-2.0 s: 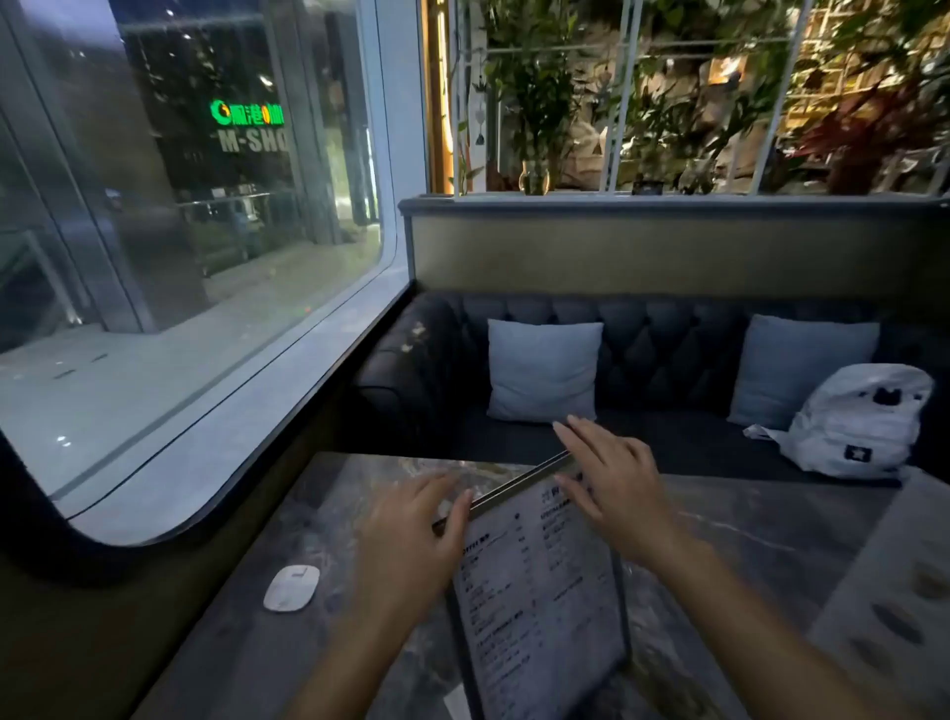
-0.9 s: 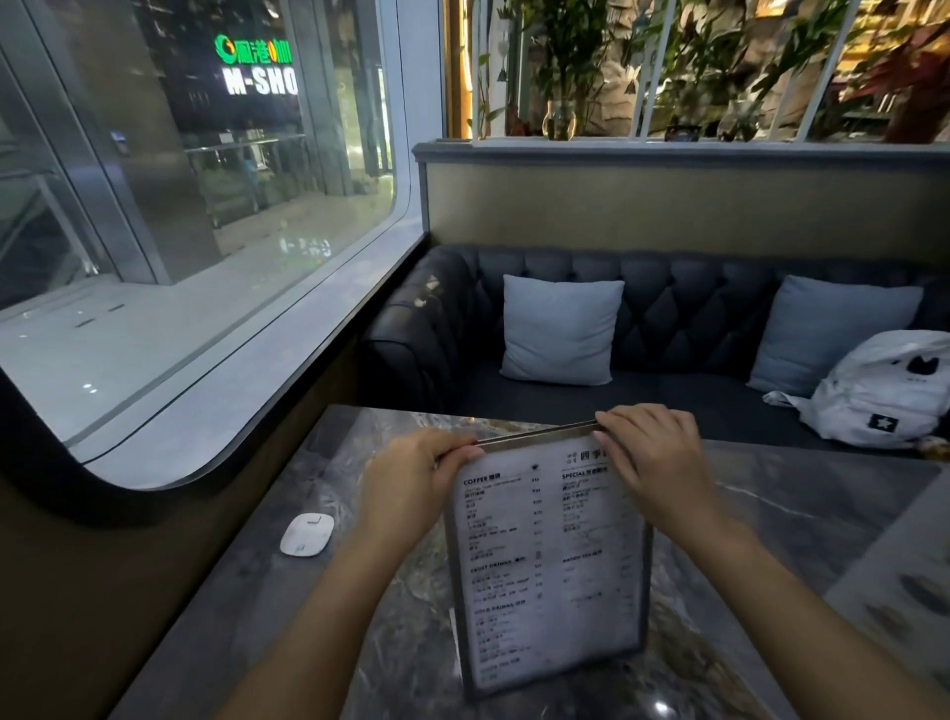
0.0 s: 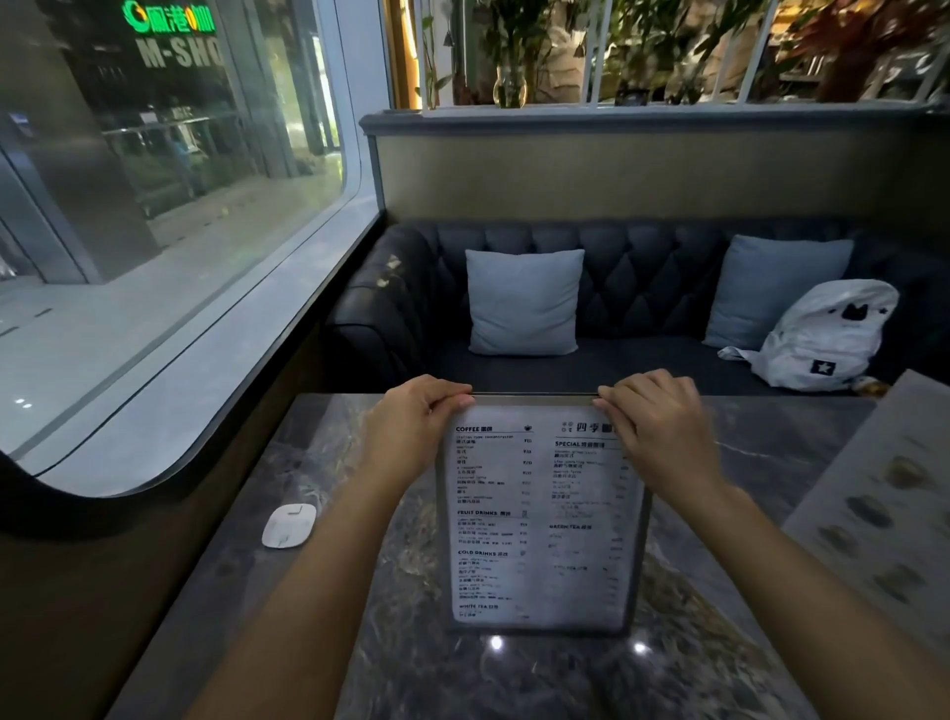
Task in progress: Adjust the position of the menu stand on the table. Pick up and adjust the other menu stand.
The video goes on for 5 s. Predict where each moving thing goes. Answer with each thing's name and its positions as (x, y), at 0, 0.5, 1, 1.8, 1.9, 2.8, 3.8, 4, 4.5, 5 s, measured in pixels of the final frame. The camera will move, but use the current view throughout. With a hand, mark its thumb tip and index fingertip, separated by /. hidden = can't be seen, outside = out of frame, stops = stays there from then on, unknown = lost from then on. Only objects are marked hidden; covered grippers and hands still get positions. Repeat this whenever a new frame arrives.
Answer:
gray-framed text menu stand: (542, 520) (539, 519) (553, 499) (553, 499) (553, 499) (553, 499) (553, 499) (553, 499) (553, 499) (550, 518)
clear acrylic drink picture menu stand: (879, 512) (879, 512) (879, 512) outside outside outside (899, 546) (897, 564) stops
left hand: (467, 392)/(473, 387) (508, 364)/(494, 343) (865, 367)/(848, 347) outside outside (945, 417)/outside outside (900, 399)/(874, 380) (605, 379)/(589, 362) (457, 411)/(446, 373)
right hand: (602, 396)/(607, 397) (634, 411)/(636, 381) outside outside outside outside outside outside (765, 378)/(761, 355) (649, 397)/(636, 390)

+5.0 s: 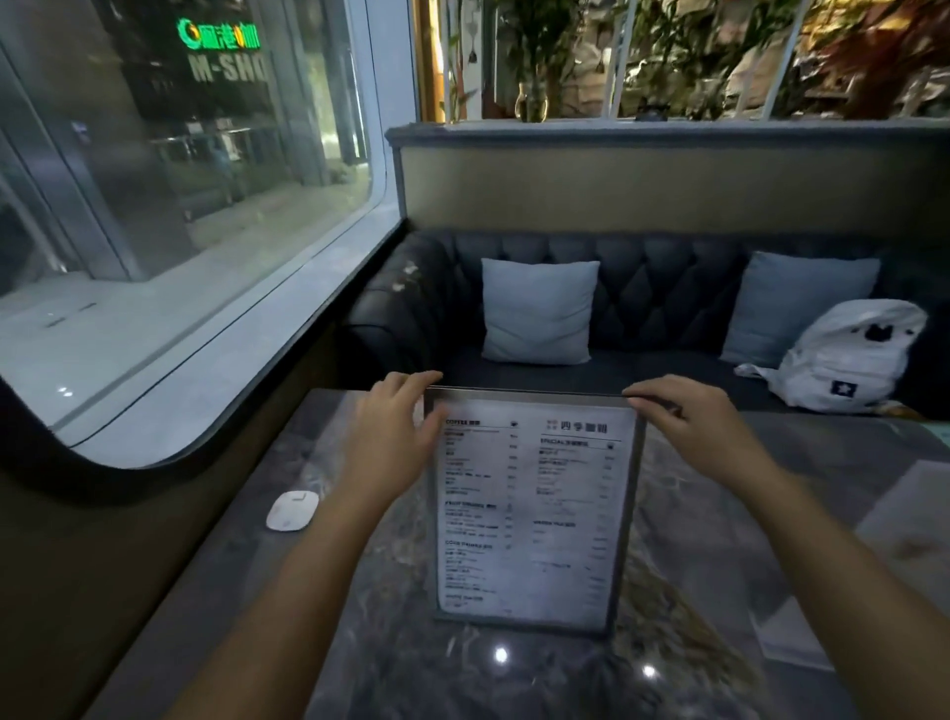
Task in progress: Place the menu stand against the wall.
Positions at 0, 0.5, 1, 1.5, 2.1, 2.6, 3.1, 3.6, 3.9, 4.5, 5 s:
gray-framed text menu stand: (531, 512) (529, 509) (532, 509) (526, 511) (368, 513) (124, 639) (85, 687) (114, 673) (108, 682) (88, 710) (74, 698)
left hand: (445, 403)/(437, 368) (428, 456)/(428, 438) (431, 527)/(436, 509) (426, 532)/(434, 527) (249, 588)/(254, 578) outside outside outside outside outside outside
right hand: (631, 399)/(619, 392) (631, 443)/(623, 441) (623, 528)/(616, 520) (620, 528)/(615, 529) (461, 504)/(457, 505) (230, 569)/(223, 576) (188, 590)/(177, 597) (231, 618)/(223, 601) (244, 671)/(218, 638) (264, 689)/(220, 631) (239, 690)/(205, 629)

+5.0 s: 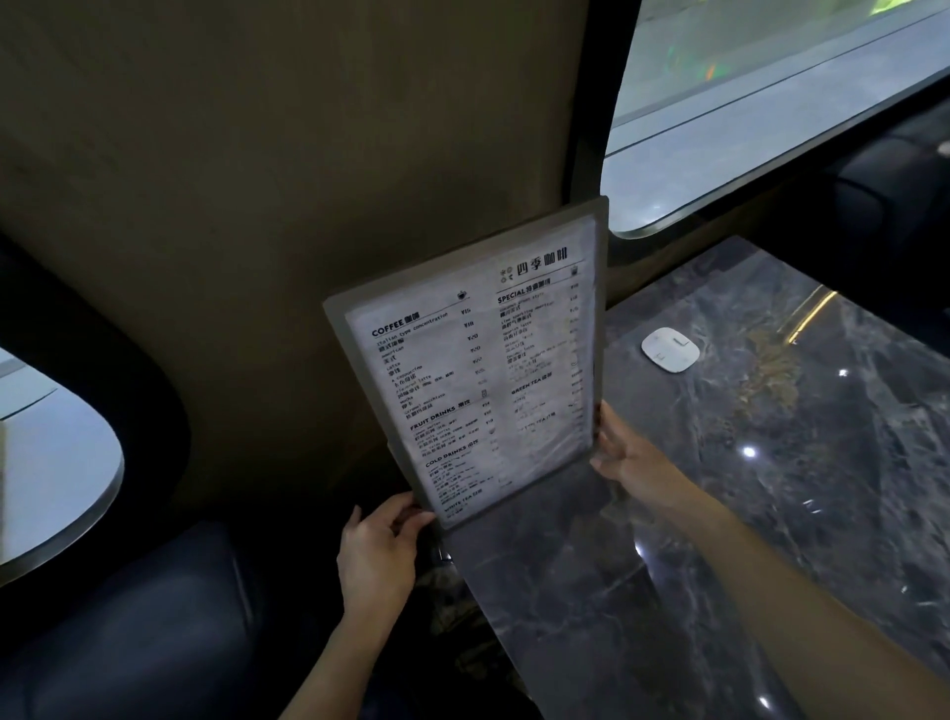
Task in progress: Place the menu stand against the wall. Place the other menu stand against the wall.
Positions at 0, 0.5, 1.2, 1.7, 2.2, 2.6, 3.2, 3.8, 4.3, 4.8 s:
gray-framed text menu stand: (482, 371) (446, 335) (434, 303) stops
clear acrylic drink picture menu stand: outside outside outside outside outside outside outside outside outside (824, 418)
left hand: (428, 506)/(423, 494) (404, 470)/(396, 463) (404, 469)/(389, 466) (619, 496)/(591, 462) outside outside outside outside outside (693, 413)/(706, 412)
right hand: (587, 464)/(581, 399) (548, 424)/(550, 362) (548, 427)/(558, 366) (722, 512)/(741, 459) outside outside unknown

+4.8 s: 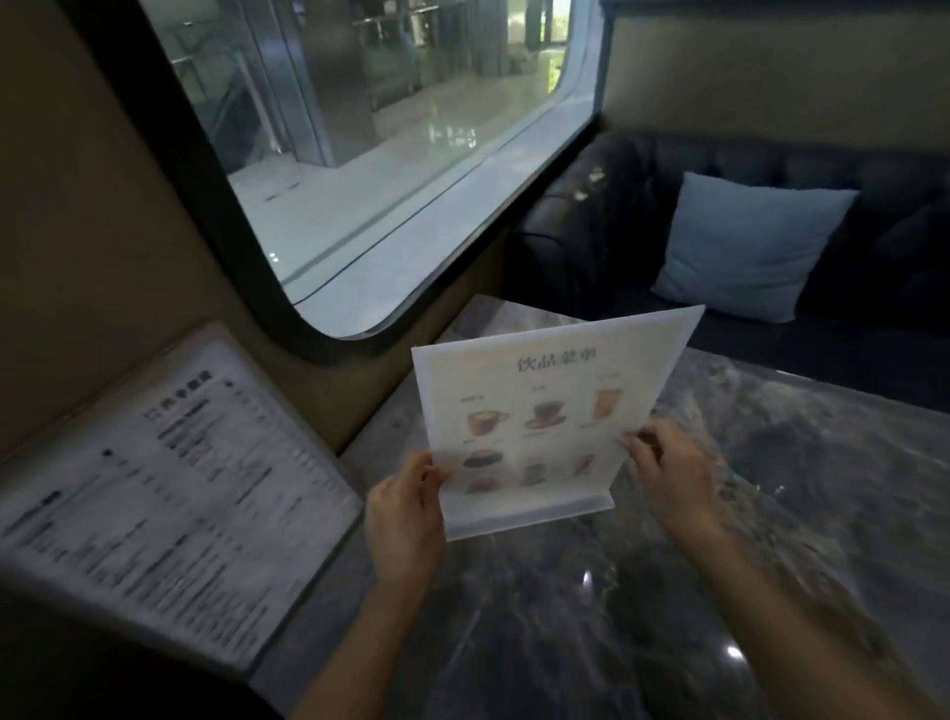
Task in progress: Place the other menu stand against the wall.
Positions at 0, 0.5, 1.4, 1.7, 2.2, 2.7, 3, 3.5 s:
clear acrylic drink picture menu stand: (542, 423) (459, 405) (421, 363) (393, 356) (367, 351) (359, 345) stops
left hand: (432, 470)/(441, 465) (356, 460)/(365, 458) (305, 366)/(300, 370) (299, 362)/(293, 368) (273, 351)/(274, 351) (270, 346)/(274, 347) (270, 346)/(272, 342) (266, 333)/(255, 324)
right hand: (624, 435)/(628, 434) (505, 392)/(513, 385) (474, 349)/(482, 357) (440, 329)/(445, 339) (411, 318)/(416, 327) (403, 315)/(407, 324) (397, 319)/(401, 320) (398, 326)/(415, 312)

